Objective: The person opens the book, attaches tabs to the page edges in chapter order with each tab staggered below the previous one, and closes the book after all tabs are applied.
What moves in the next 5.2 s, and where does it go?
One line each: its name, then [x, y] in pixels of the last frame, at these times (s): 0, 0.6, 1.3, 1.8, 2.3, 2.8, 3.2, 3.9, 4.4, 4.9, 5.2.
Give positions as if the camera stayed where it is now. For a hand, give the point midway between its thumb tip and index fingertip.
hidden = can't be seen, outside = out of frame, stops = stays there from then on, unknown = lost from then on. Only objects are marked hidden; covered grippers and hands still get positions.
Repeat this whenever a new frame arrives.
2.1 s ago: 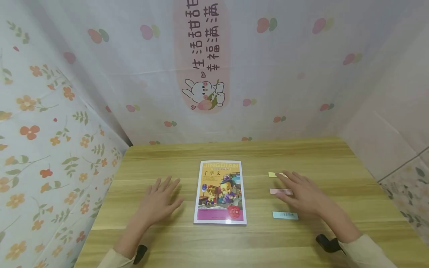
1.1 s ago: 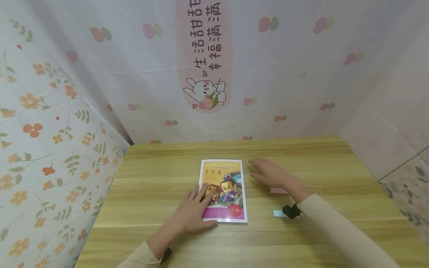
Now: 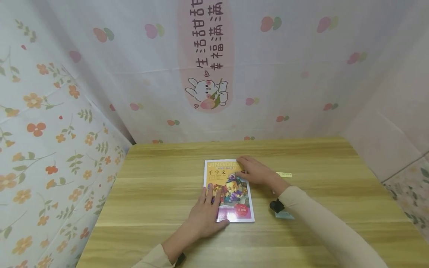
colorful children's book: [228, 190] [226, 189] [226, 189] [226, 188] [225, 188] [225, 188] [225, 188] [222, 188] [209, 189] [203, 191] [204, 190]
right hand: [238, 167] [235, 167] [235, 166] [235, 156] [240, 154] [237, 162] [234, 169] [217, 161] [193, 200] [199, 214] [217, 198]

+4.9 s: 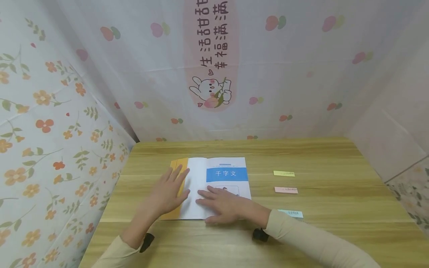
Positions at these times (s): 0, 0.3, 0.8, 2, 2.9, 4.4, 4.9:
left hand: [190, 181] [206, 196] [219, 201] unknown
right hand: [202, 211] [220, 196] [236, 171] [235, 171] [233, 161] [235, 166] [224, 168]

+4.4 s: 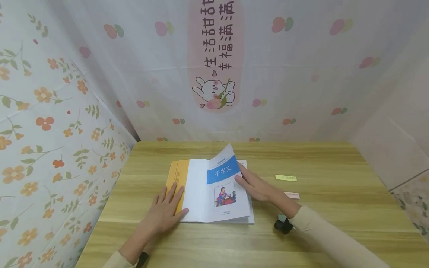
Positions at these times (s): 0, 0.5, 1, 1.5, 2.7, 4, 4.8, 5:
left hand: [187, 199] [179, 199] [168, 197] [159, 192] [194, 208] unknown
right hand: [236, 169] [226, 171] [212, 179] [201, 186] [222, 185] [238, 170] stops

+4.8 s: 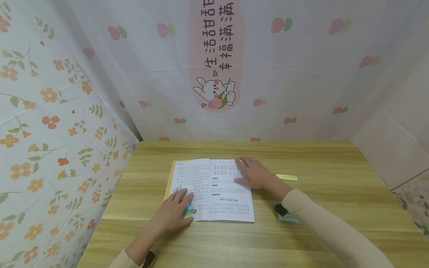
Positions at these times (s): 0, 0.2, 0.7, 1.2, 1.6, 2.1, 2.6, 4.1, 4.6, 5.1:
right hand: [238, 170] [237, 170] [236, 169] [234, 165] [227, 164] [217, 171] [210, 177] [196, 190] [198, 201] [205, 199]

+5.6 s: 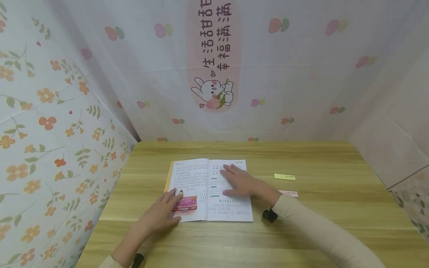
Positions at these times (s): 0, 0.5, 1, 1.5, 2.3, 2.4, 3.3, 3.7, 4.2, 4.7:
right hand: [224, 181] [236, 171] [237, 169] [237, 169] [236, 170] [236, 170] [230, 171] [227, 174] [222, 184] [218, 181]

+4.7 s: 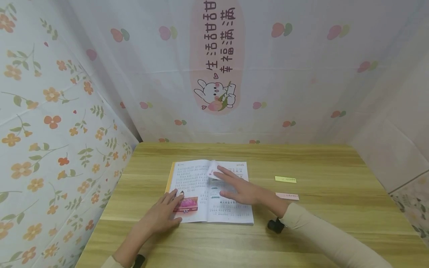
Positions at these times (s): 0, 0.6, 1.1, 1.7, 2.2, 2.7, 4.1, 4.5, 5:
right hand: [219, 183] [215, 174] [203, 189] [199, 203] [199, 203] [201, 202] [239, 169] stops

